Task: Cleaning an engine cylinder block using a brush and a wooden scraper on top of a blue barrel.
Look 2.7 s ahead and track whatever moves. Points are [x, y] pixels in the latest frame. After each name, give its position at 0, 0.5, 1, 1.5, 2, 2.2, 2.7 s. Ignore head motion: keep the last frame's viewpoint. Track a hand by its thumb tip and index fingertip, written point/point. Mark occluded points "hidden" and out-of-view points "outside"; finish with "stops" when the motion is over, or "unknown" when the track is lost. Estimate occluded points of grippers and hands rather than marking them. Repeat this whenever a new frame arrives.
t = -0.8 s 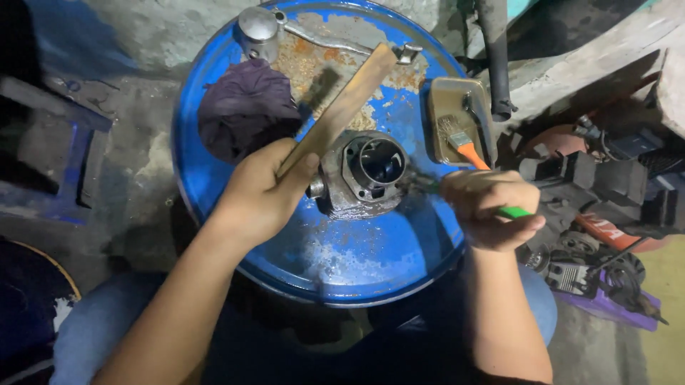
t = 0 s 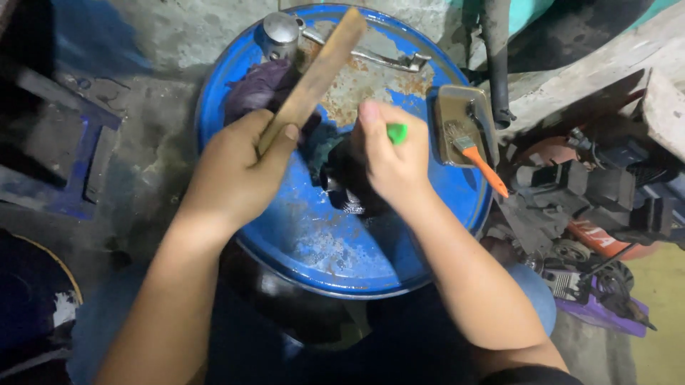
flat wooden scraper stick: [312, 81] [315, 87] [321, 89] [337, 96] [345, 91] [339, 80] [305, 57]
green-handled paintbrush: [385, 143] [405, 83] [440, 102] [474, 165] [470, 133] [449, 111] [379, 109]
left hand: [291, 127]/[279, 157] [296, 133]/[278, 163] [302, 133]/[284, 163] [314, 137]/[297, 164] [322, 132]/[308, 159] [316, 124]/[300, 154] [285, 103]/[273, 135]
right hand: [367, 102]/[364, 150] [410, 20]/[412, 71] [484, 37]/[469, 87] [539, 127]/[505, 164] [528, 86]/[494, 129] [489, 50]/[465, 98] [356, 83]/[387, 120]

